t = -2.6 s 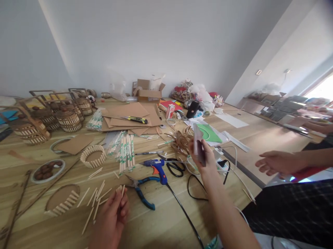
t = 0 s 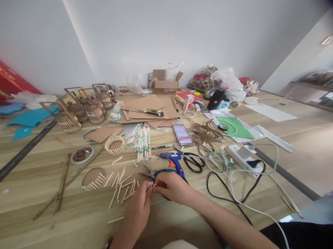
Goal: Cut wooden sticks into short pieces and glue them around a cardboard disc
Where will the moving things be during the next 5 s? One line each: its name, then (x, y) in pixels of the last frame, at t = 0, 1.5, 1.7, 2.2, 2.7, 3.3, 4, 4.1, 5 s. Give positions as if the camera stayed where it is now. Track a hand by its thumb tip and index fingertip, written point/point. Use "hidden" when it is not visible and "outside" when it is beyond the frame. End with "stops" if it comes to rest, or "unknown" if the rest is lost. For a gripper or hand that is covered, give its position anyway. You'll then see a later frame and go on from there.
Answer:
handful of short wooden sticks: (151, 185) (113, 173) (113, 174) (108, 177) hidden hidden hidden hidden hidden
pile of short wooden sticks: (123, 187) (123, 187) (123, 187) (123, 187) (123, 187) (123, 187) (123, 187) (123, 187) (115, 171)
bunch of wooden chopsticks: hidden hidden hidden (139, 149) (158, 153) (150, 159) (157, 158) (157, 158) (158, 165)
clear green-printed chopstick wrappers: hidden hidden hidden (140, 150) (159, 151) (145, 170) (151, 173) (151, 175) (158, 179)
left hand: (160, 188)/(154, 192) (112, 173)/(115, 173) (112, 175)/(114, 174) (114, 173)/(115, 174) (141, 178)/(145, 177) (141, 179)/(143, 184) (150, 182)/(154, 186) (150, 183)/(154, 184) (123, 178)/(131, 171)
right hand: (153, 190)/(157, 191) (151, 166)/(152, 169) (141, 154)/(138, 158) (147, 142)/(140, 143) (162, 142)/(162, 142) (145, 162)/(148, 165) (153, 156)/(150, 165) (152, 158)/(150, 168) (154, 156)/(156, 168)

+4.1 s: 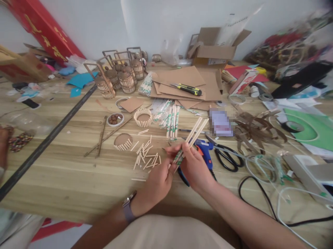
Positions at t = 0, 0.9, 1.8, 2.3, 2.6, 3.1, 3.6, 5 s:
pile of short wooden sticks: (146, 156) (143, 142) (140, 148) stops
bunch of wooden chopsticks: (189, 142) (193, 151) (128, 128) (171, 170) (165, 167) (165, 162) stops
clear green-printed chopstick wrappers: (180, 158) (201, 170) (255, 172) (279, 173) stops
single wooden chopstick: hidden hidden hidden hidden hidden (179, 151) (179, 147) (156, 143)
left hand: (174, 163)/(178, 166) (148, 150)/(155, 146) (121, 112)/(121, 123) (161, 137)/(158, 147) (164, 140)/(161, 150) (157, 154)/(157, 162) (177, 170)/(180, 175) unknown
right hand: (184, 140)/(178, 149) (188, 139)/(186, 152) (192, 183)/(204, 205) (197, 166)/(198, 162) (168, 176)/(169, 187) (173, 164)/(170, 164) (170, 162)/(171, 163) (175, 172)/(172, 176)

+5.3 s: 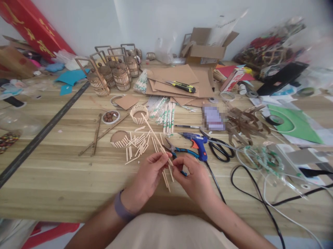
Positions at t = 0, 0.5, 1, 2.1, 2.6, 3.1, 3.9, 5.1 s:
blue-handled pliers: (178, 153) (178, 153) (178, 153) (178, 153) (182, 152) (176, 154) (204, 168) (194, 170)
single wooden chopstick: (157, 140) (168, 145) (166, 142) (172, 149) (162, 139) (162, 131) (180, 143) (189, 149)
short wooden stick: (170, 162) (173, 167) (174, 165) (170, 173) (174, 167) (179, 161) (173, 160) (177, 166)
left hand: (171, 154)/(170, 156) (176, 160)/(175, 164) (178, 159)/(176, 164) (179, 164)/(176, 174) (170, 158)/(167, 166) (181, 151)/(177, 162) (180, 157)/(181, 165) (187, 165)/(186, 180)
right hand: (176, 165)/(173, 170) (180, 171)/(176, 176) (179, 174)/(180, 161) (188, 152)/(185, 153) (199, 153)/(192, 154) (174, 165)/(173, 149) (218, 190)/(198, 178) (212, 199)/(188, 181)

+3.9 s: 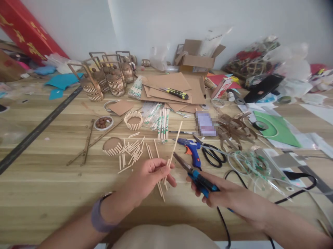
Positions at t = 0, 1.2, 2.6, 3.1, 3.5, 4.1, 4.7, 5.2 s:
blue-handled pliers: (197, 177) (187, 179) (179, 175) (178, 175) (179, 177) (178, 180) (180, 183) (193, 173)
single wooden chopstick: (174, 151) (182, 157) (177, 153) (176, 155) (177, 156) (175, 161) (176, 160) (164, 149)
short wooden stick: (167, 168) (170, 175) (164, 172) (164, 174) (165, 175) (164, 178) (165, 177) hidden
left hand: (174, 165)/(174, 173) (180, 174)/(179, 189) (173, 170)/(171, 177) (174, 172)/(172, 179) (172, 173)/(171, 181) (172, 173)/(170, 186) (170, 175)/(168, 191) (156, 164)/(155, 175)
right hand: (211, 198)/(191, 186) (205, 209)/(182, 189) (188, 195)/(174, 182) (187, 194)/(175, 185) (186, 194)/(182, 189) (188, 201)/(170, 183) (186, 200)/(178, 193) (184, 175)/(183, 175)

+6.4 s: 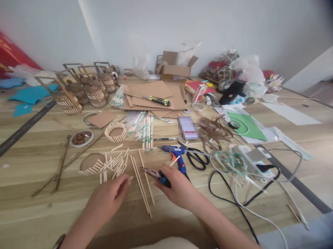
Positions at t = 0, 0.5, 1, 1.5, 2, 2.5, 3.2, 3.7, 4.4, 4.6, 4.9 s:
blue-handled pliers: (162, 179) (155, 190) (150, 201) (155, 197) (158, 189) (176, 198) (166, 203) (167, 203) (167, 200) stops
single wooden chopstick: (171, 165) (169, 169) (165, 170) (145, 171) (144, 170) (147, 181) (153, 191) (155, 193) (157, 188) stops
short wooden stick: hidden hidden hidden hidden hidden (143, 205) (146, 210) (147, 212) (149, 207) stops
left hand: (129, 182)/(130, 188) (126, 167)/(126, 167) (154, 184)/(147, 192) (152, 180)/(150, 187) (150, 183)/(151, 185) (151, 191)/(152, 198) (158, 203)/(155, 216) (160, 205)/(159, 216) (156, 199)/(157, 210) (157, 198)/(159, 209) (157, 199)/(155, 215)
right hand: (156, 183)/(158, 184) (162, 195)/(149, 186) (156, 202)/(149, 192) (155, 202)/(143, 180) (150, 195)/(148, 172) (164, 207)/(168, 208) (157, 221)/(160, 215) (159, 223)/(162, 219) (157, 215)/(159, 217) (160, 217)/(160, 216) (160, 215)/(162, 215)

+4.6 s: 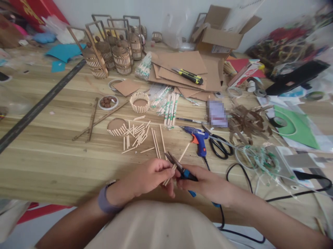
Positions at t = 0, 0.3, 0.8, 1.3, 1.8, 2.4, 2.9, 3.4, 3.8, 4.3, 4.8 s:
blue-handled pliers: (186, 174) (186, 174) (194, 166) (178, 159) (174, 156) (180, 159) (179, 162) (176, 159) (192, 162) (187, 175) (185, 174)
single wooden chopstick: (178, 162) (180, 163) (165, 144) (171, 159) (170, 157) (171, 164) (168, 167) (169, 151) (167, 152) (172, 161) (175, 164)
short wooden stick: (169, 174) (169, 175) hidden hidden hidden hidden (165, 172) (164, 163) (164, 157) (167, 166) (169, 169)
left hand: (179, 169)/(179, 179) (179, 170)/(174, 182) (159, 154)/(157, 165) (161, 162)/(167, 165) (158, 161)/(162, 164) (175, 155)/(170, 165) (178, 164)/(172, 172) (176, 153)/(174, 160) (175, 155)/(171, 163) (177, 165)/(174, 175) (179, 168)/(176, 178)
right hand: (178, 185)/(177, 184) (178, 183)/(179, 184) (183, 167)/(185, 170) (173, 157)/(175, 160) (173, 156)/(175, 157) (175, 161)/(173, 159) (174, 164)/(167, 150) (165, 164)/(169, 144) (176, 167)/(179, 159) (177, 179)/(178, 184) (174, 180)/(174, 182)

